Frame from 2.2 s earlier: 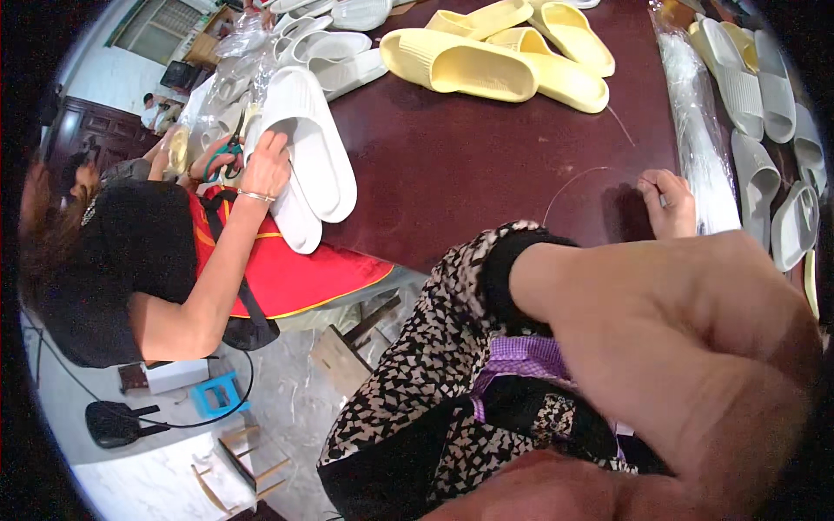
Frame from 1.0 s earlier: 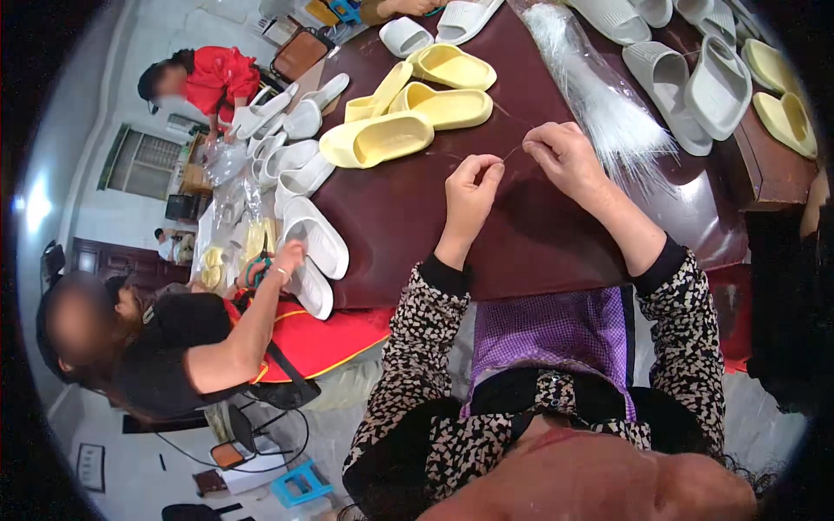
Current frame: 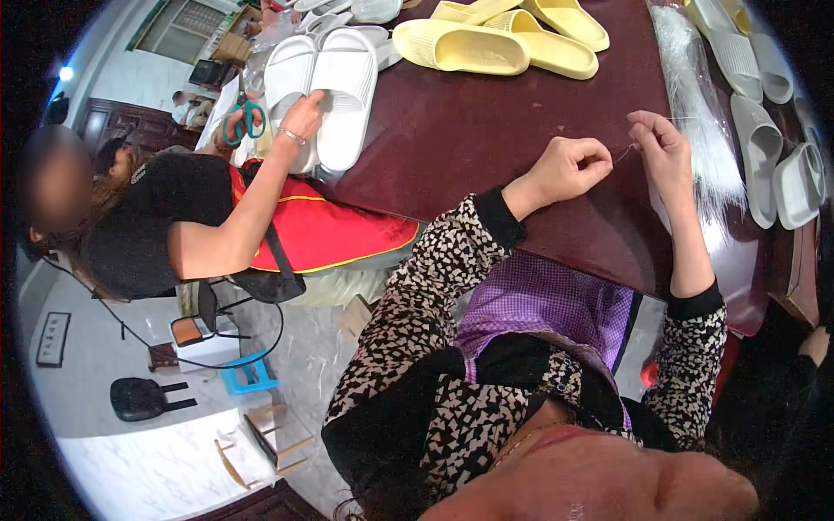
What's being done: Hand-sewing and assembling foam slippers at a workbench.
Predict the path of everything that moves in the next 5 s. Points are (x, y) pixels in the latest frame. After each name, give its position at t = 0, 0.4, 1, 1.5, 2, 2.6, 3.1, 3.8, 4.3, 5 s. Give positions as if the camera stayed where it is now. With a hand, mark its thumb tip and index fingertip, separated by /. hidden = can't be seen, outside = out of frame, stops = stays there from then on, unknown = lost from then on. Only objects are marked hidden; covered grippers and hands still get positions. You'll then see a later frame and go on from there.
thin clear plastic tag string: (624, 155) (633, 168) (625, 172) (619, 183) (618, 175) (617, 173) (618, 179) (633, 179) (625, 186) (627, 173)
left hand: (609, 165)/(607, 163) (611, 174)/(611, 171) (608, 176)/(610, 172) (607, 186)/(608, 184) (611, 193)/(611, 190) (610, 198)/(610, 195) (609, 200)/(610, 196) (610, 193)/(613, 190) (606, 180)/(607, 176) (600, 168)/(601, 164)
right hand: (636, 125)/(631, 120) (640, 131)/(631, 119) (630, 139)/(634, 105) (618, 153)/(620, 113) (613, 157)/(613, 125) (613, 156)/(615, 125) (610, 156)/(617, 119) (636, 128)/(641, 95) (625, 145)/(608, 120) (626, 131)/(623, 111)

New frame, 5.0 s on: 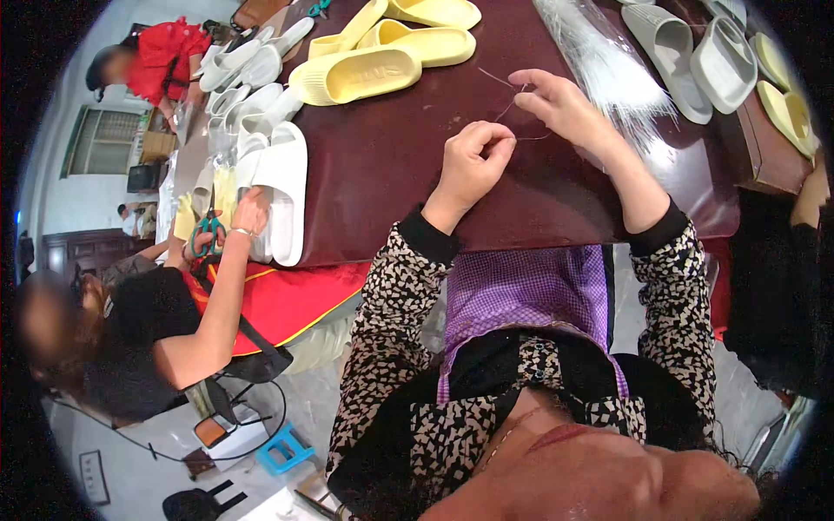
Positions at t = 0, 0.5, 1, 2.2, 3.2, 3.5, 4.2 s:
left hand: (509, 143)/(508, 139) (502, 136)/(503, 136) (504, 140)/(505, 139) (529, 158)/(527, 158) (522, 142)/(519, 141) (522, 145)/(519, 142) (506, 138)/(501, 141)
right hand: (520, 96)/(512, 78) (528, 98)/(524, 85) (525, 92)/(520, 94) (534, 82)/(533, 83) (533, 83)/(531, 86) (535, 81)/(534, 84) (552, 61)/(550, 62)

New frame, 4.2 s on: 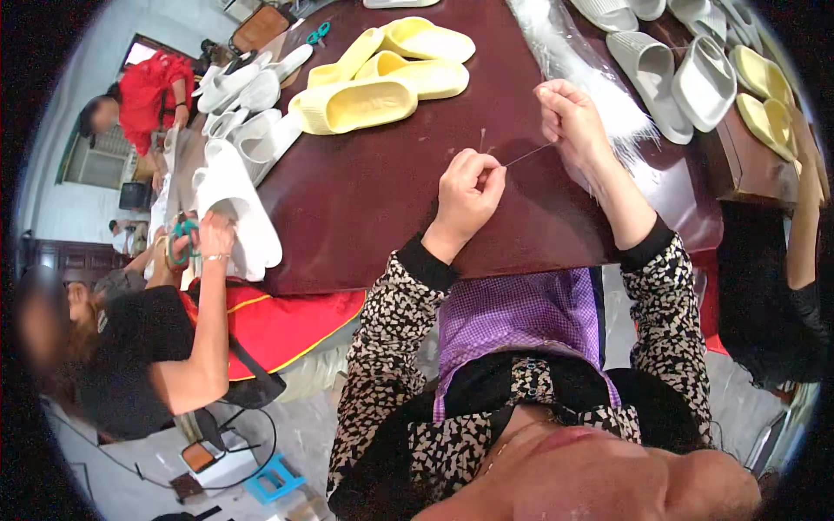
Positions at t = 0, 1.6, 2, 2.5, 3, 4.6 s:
thin clear plastic tag string: (528, 155) (546, 152) (543, 157) (540, 167) (554, 168) (567, 162)
left hand: (500, 167)/(495, 170) (481, 165)/(484, 153) (455, 186)/(459, 172) (399, 220)/(402, 208) (244, 203)/(243, 208) (425, 388)/(433, 383)

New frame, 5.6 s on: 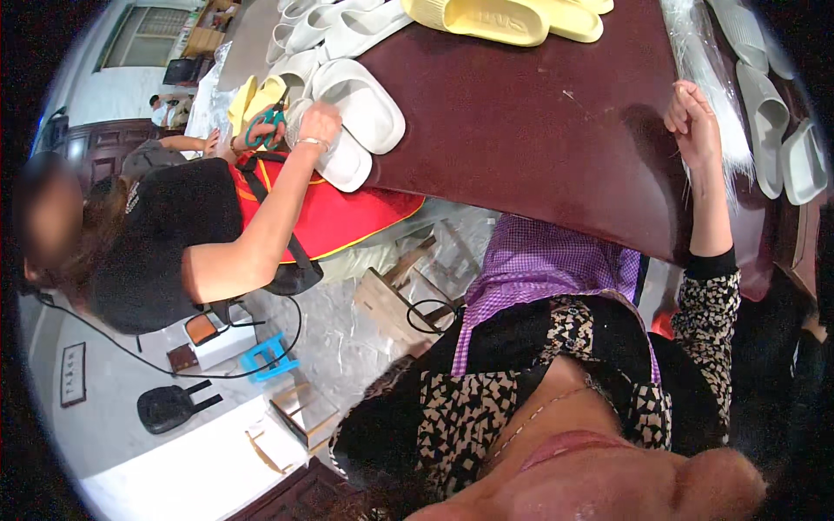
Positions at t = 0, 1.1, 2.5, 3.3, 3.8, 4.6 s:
thin clear plastic tag string: (675, 156) (665, 160) (656, 157) (657, 154) stops
light gray foam slipper: (332, 150) (332, 150) (332, 150) (332, 150) (332, 150) (511, 119)
left hand: (422, 326)/(421, 327) (424, 95)/(422, 93) (435, 254)/(437, 253) (447, 203)/(440, 188) (478, 180)/(468, 159) (480, 119)/(447, 88)
right hand: (682, 87)/(673, 82) (670, 88)/(664, 87) (689, 100)/(685, 100) (671, 77)/(663, 73) stops

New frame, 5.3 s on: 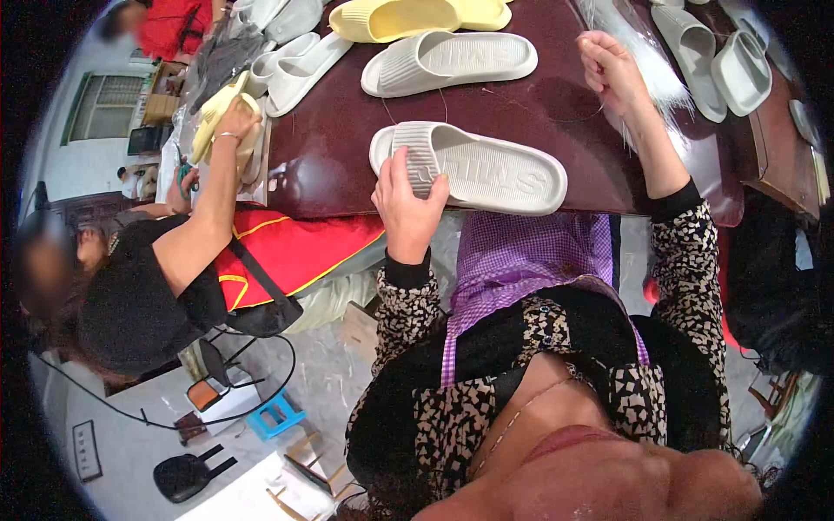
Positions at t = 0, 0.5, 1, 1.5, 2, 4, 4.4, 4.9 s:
thin clear plastic tag string: (594, 113) hidden hidden hidden hidden (648, 343) (674, 364) (726, 349)
light gray foam slipper: (469, 167) (470, 144) (468, 152) (509, 139) (615, 159) (784, 116) stops
light gray foam slipper: (450, 63) (468, 49) (496, 86) (563, 76) (682, 117) hidden hidden hidden
left hand: (442, 178)/(402, 147) (441, 150)/(400, 124) (438, 152)/(406, 122) (468, 127)/(447, 91) (472, 65)/(467, 47) (492, 75)/(491, 60) stops
right hand: (582, 40)/(575, 39) (456, 54)/(456, 47) (474, 103)/(475, 102) (527, 106)/(532, 96) (662, 144)/(664, 132) unknown

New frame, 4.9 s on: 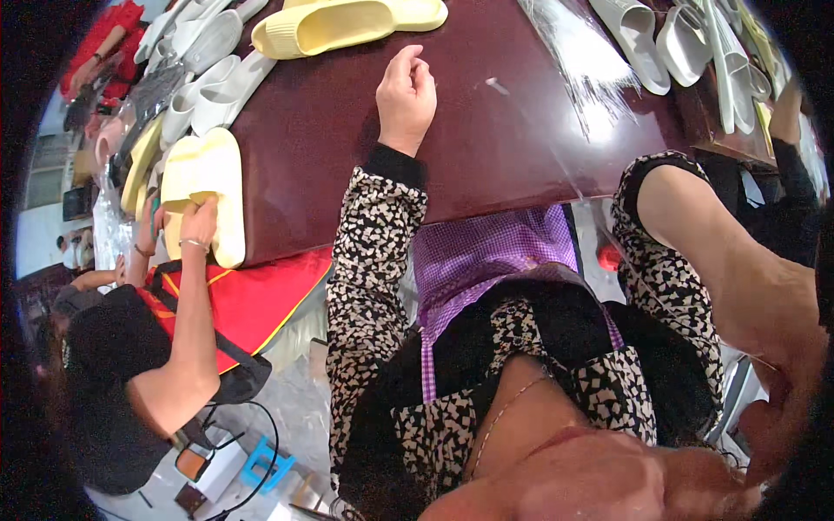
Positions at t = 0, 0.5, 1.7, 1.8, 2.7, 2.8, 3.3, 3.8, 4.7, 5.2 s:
thin clear plastic tag string: (691, 300) hidden (487, 69) (492, 72) (506, 105) (505, 105) (457, 76) (439, 83) (474, 65) (472, 121)
left hand: (415, 68)/(410, 52) (415, 71)/(410, 55) (428, 66)/(425, 53) (429, 67)/(427, 53) (430, 74)/(428, 60) (433, 75)/(430, 64) (439, 76)/(440, 71) (421, 70)/(423, 69) (388, 142)/(388, 136) (398, 183)/(392, 182)

